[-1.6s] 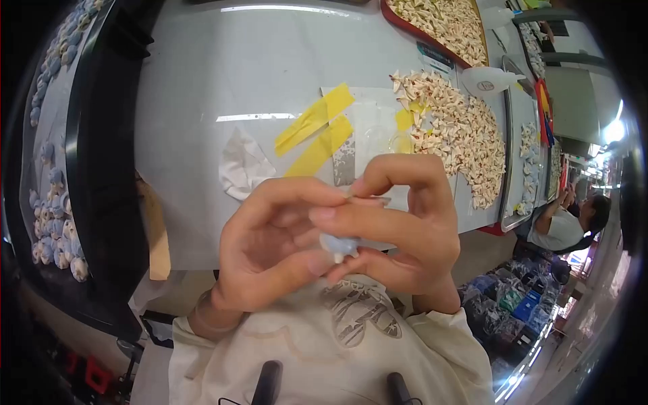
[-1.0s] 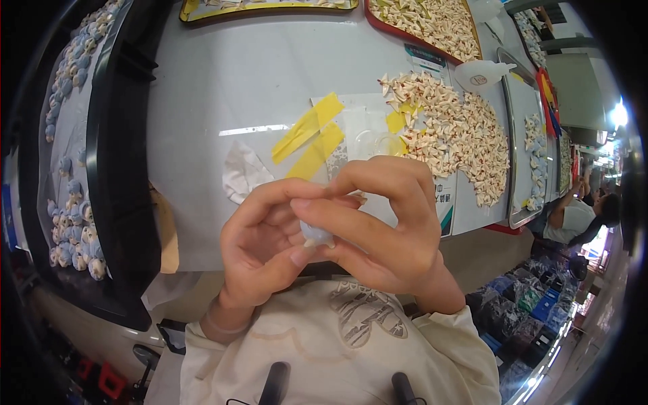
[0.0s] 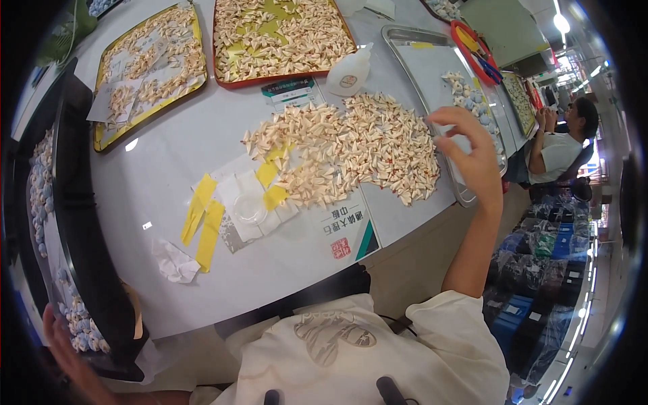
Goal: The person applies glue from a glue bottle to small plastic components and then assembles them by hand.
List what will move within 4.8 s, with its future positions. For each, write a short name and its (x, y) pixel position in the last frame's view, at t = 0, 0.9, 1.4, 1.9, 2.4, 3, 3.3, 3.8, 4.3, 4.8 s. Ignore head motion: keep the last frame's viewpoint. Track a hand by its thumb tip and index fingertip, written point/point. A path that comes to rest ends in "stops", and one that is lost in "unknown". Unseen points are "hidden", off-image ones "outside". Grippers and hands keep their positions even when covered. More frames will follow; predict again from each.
blue and cream figurine: hidden hidden (78, 324) (209, 387) (216, 276) (216, 282) (219, 282) (226, 284) (232, 286) (226, 285)
small cream plastic piece with red tip: hidden hidden (421, 140) (361, 193) (358, 188) (323, 178) (303, 191) (306, 193) (273, 214) (265, 198)
left hand: (69, 319)/(55, 299) (103, 341)/(92, 313) (88, 336)/(74, 318) (213, 402)/(205, 392) (225, 295)/(217, 265) (239, 307)/(220, 275) (238, 312)/(216, 274) (238, 313)/(223, 271) (244, 314)/(228, 272) (240, 315)/(221, 271)
right hand: (446, 143)/(441, 124) (429, 136)/(424, 130) (428, 139)/(423, 133) (369, 195)/(370, 178) (362, 177)/(356, 173) (324, 181)/(324, 165) (306, 194)/(311, 176) (304, 198)/(311, 181) (287, 203)/(268, 192) (281, 201)/(268, 188)

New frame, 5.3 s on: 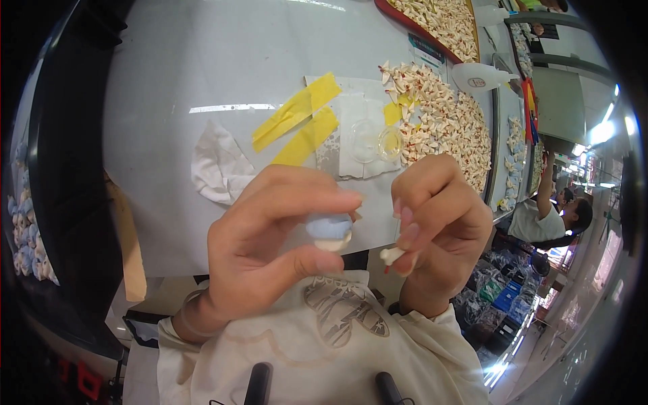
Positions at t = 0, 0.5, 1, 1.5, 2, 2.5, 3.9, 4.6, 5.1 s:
blue and cream figurine: (329, 232) (323, 233) (328, 242) (343, 256) (340, 235) (341, 233) (345, 251) (342, 247) (338, 245)
small cream plastic piece with red tip: (391, 255) (390, 245) (354, 248) (359, 246) (356, 227) (359, 227) hidden hidden hidden
small cream plastic piece with red tip: hidden hidden hidden hidden hidden hidden (432, 142) (397, 159) (376, 258)
left hand: (341, 276)/(343, 208) (336, 279)/(313, 189) (330, 279)/(321, 211) (341, 268)/(352, 238) (342, 256)/(344, 214) (344, 257)/(346, 215) (341, 280)/(357, 224) (348, 294)/(349, 216) (346, 291)/(342, 217)
right hand: (371, 263)/(398, 240) (377, 256)/(400, 231) (345, 256)/(371, 235) (359, 245)/(393, 245) (446, 129)/(448, 113) (469, 128)/(473, 115) (438, 149)/(446, 133) (410, 152)/(411, 137) (368, 257)/(396, 239)

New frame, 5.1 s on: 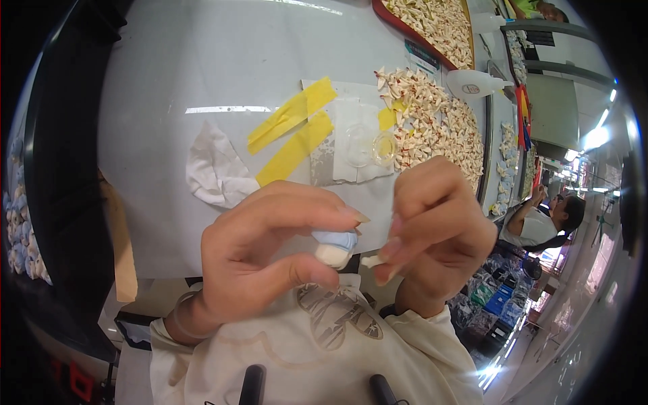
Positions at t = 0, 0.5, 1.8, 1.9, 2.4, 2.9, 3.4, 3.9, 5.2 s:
blue and cream figurine: (334, 248) (340, 269) (499, 186) (500, 192) (503, 163) (508, 172) hidden hidden hidden
left hand: (342, 294)/(338, 220) (341, 288)/(347, 250) (279, 349)/(274, 358) outside (32, 186)/(26, 141) (57, 204)/(45, 183) (60, 226)/(50, 193) (64, 253)/(56, 227) (58, 245)/(51, 213)
right hand: (363, 260)/(391, 242) (335, 268)/(373, 261) (492, 191)/(494, 180) (497, 189)/(501, 182) (501, 162)/(510, 157) (503, 172)/(509, 166) (495, 174)/(498, 167) (481, 146)/(485, 138) (478, 137)/(479, 135)

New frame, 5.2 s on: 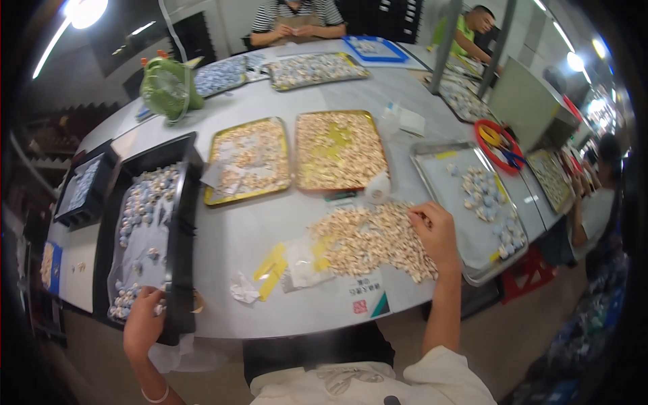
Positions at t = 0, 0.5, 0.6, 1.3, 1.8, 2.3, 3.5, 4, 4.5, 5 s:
left hand: (165, 312)/(165, 298) (157, 302)/(146, 303) (159, 302)/(148, 303) (166, 304)/(153, 302) (169, 304)/(156, 301) (169, 312)/(152, 303) (166, 309)/(159, 300) (164, 308)/(154, 304) (166, 301)/(156, 297) (190, 173)/(182, 170)
right hand: (413, 217)/(414, 215) (414, 220)/(415, 217) (414, 220)/(415, 218) (416, 219)/(417, 217) (418, 219)/(418, 218) (417, 223)/(418, 220) (416, 220)/(416, 217) (413, 224)/(414, 219) (418, 216)/(418, 214) (261, 327)/(262, 308)

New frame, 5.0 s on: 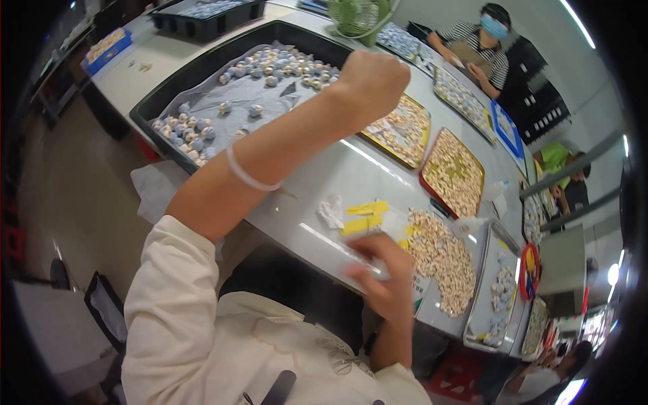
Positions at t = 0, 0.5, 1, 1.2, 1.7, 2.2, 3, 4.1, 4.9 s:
left hand: (393, 93)/(388, 85) (431, 102)/(433, 100) (443, 105)/(433, 104) (441, 116)/(430, 114) (387, 102)/(374, 98) (352, 106)/(338, 102) (352, 101)/(335, 97) (348, 115)/(328, 115) (389, 194)/(372, 188)
right hand: (360, 259)/(369, 244) (394, 147)/(365, 175) (410, 153)/(396, 186) (406, 157)/(393, 189) (314, 255)/(323, 266) (315, 250)/(322, 261) (308, 255)/(317, 263) (300, 259)/(314, 266) (289, 281)/(306, 280)

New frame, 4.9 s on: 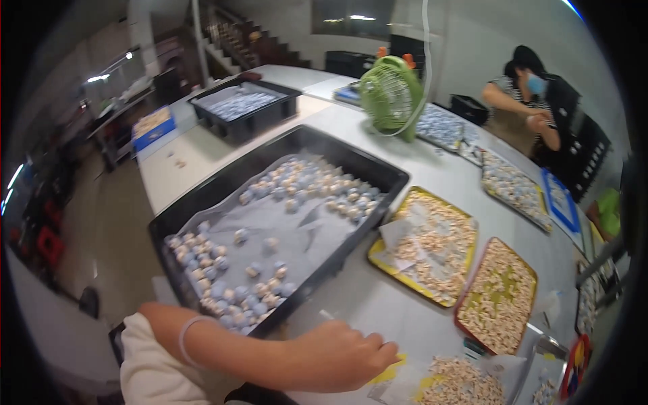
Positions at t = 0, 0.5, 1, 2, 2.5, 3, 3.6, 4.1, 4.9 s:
left hand: (386, 362)/(366, 355) (388, 330)/(374, 324) (303, 266)/(329, 242) (245, 295)/(255, 283) (231, 285)/(240, 272) (219, 277)/(232, 263) (230, 249)/(242, 234) (238, 268)/(240, 261) (231, 285)/(230, 281)
right hand: outside outside outside (279, 404)/outside (272, 397)/(283, 399) (268, 396)/(281, 398) (269, 401)/(284, 402) (278, 400)/(290, 401) (281, 401)/(296, 404)

